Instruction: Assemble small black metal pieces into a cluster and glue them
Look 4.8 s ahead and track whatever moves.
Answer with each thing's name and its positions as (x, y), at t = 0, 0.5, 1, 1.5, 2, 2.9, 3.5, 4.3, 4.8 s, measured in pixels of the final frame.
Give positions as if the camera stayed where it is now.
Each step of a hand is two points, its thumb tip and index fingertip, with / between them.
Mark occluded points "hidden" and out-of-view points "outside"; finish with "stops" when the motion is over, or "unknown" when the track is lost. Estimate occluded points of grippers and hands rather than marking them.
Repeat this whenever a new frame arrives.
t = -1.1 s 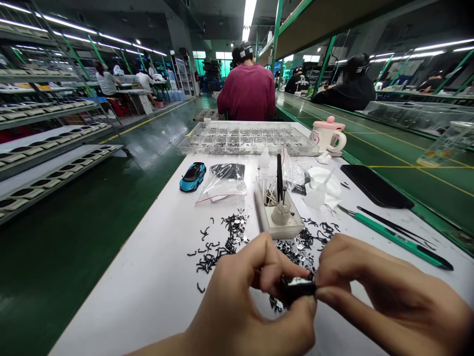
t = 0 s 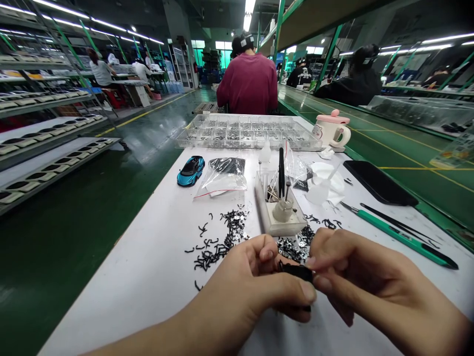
black metal cluster assembly: (297, 273) (299, 276) (300, 279) (299, 279) (315, 292) (318, 282) (328, 282) (326, 284) (335, 300)
left hand: (328, 302)/(276, 269) (326, 305)/(272, 268) (345, 302)/(287, 264) (324, 309)/(266, 282) (296, 289)/(276, 331) (328, 288)/(269, 315) (321, 285)/(293, 310) (322, 301)/(342, 296) unknown
right hand: (311, 276)/(307, 280) (316, 269)/(304, 267) (310, 279)/(312, 279) (317, 279)/(307, 276) (326, 301)/(327, 276) (336, 295)/(341, 272) (334, 300)/(337, 274) (349, 312)/(325, 283) (355, 314)/(326, 293)

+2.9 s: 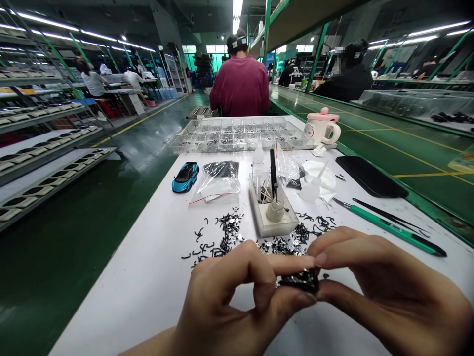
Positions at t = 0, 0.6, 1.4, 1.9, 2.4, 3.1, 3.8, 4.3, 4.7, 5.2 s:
black metal cluster assembly: (301, 281) (310, 281) (310, 283) (316, 297) (324, 315) (316, 299) (310, 289) (304, 261) (296, 263) (293, 264)
left hand: (311, 286)/(254, 315) (305, 283)/(275, 309) (306, 299)/(318, 293) unknown
right hand: (319, 292)/(320, 270) (318, 297)/(318, 272) (335, 308)/(308, 281) (341, 309)/(309, 291) (317, 314)/(296, 276) (333, 305)/(313, 283) (331, 288)/(307, 283) (331, 265)/(300, 264) (322, 272)/(294, 264) (323, 276)/(292, 263)

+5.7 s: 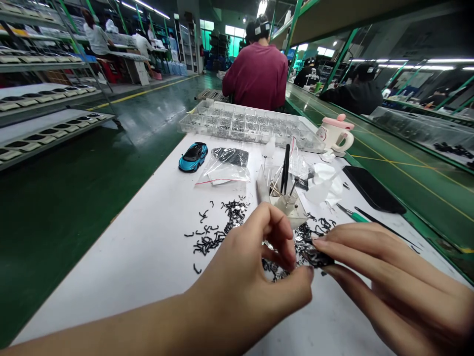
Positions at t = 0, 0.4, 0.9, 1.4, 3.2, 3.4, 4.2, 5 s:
black metal cluster assembly: (319, 257) (325, 266) (319, 262) (304, 244) (295, 265) (299, 275) stops
white plastic glue bottle: (318, 192) (318, 192) (318, 192) (318, 192) (374, 189) (433, 282) (419, 274) (346, 214)
left hand: (309, 273)/(291, 244) (327, 281)/(328, 250) (323, 282)/(326, 243) (318, 249)/(289, 223) (308, 283)/(285, 247) (308, 295)/(286, 255) stops
right hand: (340, 271)/(318, 251) (341, 281)/(319, 262) (329, 266)/(313, 254) (313, 251)/(308, 239) (352, 186)/(355, 177) (435, 273)/(384, 281) (402, 268)/(368, 273) unknown

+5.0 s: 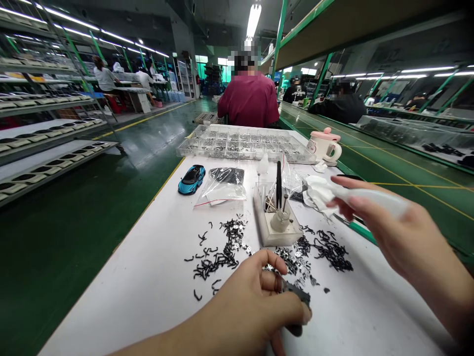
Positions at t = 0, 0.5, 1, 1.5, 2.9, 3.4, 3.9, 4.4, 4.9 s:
black metal cluster assembly: (298, 295) (291, 284) (288, 277) (287, 279) hidden hidden hidden (291, 261) (292, 263)
white plastic glue bottle: (335, 223) (315, 206) stops
thin metal pick with dark knob: (284, 205) (284, 205) (355, 210) (333, 236) (289, 210) stops
small curved black metal piece: hidden hidden hidden hidden hidden hidden hidden (306, 228) (304, 238)
left hand: (304, 315)/(282, 276) (300, 301)/(281, 270) (298, 299)/(279, 267) (298, 298)/(277, 266) outside unknown

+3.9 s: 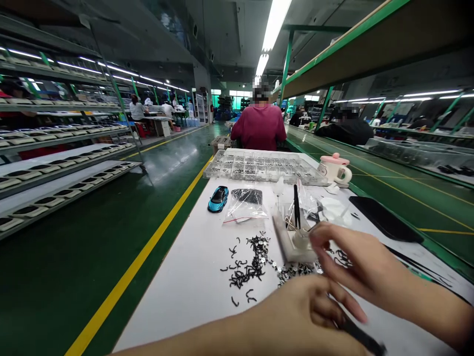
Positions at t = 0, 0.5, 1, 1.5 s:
small curved black metal piece: hidden (329, 240) (329, 247) (330, 251)
right hand: (315, 249)/(313, 256) (337, 243)/(332, 249) (343, 246)/(338, 245) (348, 250)/(346, 248)

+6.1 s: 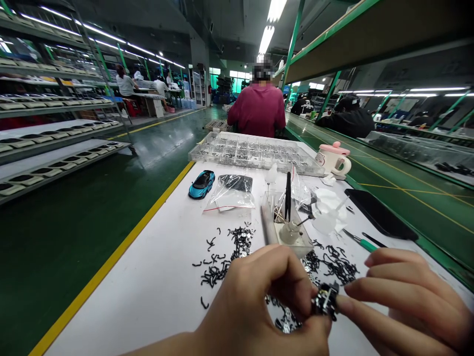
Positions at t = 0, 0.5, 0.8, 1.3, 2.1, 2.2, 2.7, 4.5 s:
black metal cluster assembly: (326, 301) (310, 271) (314, 267) (329, 289) (327, 291) (326, 291) (325, 293) (319, 312)
left hand: (312, 318)/(297, 313) (319, 286)/(292, 266) (317, 285)/(299, 264) (316, 299)/(328, 284) (303, 289)/(336, 296) (304, 293)/(334, 302) (299, 302)/(317, 314) (317, 313)/(278, 278)

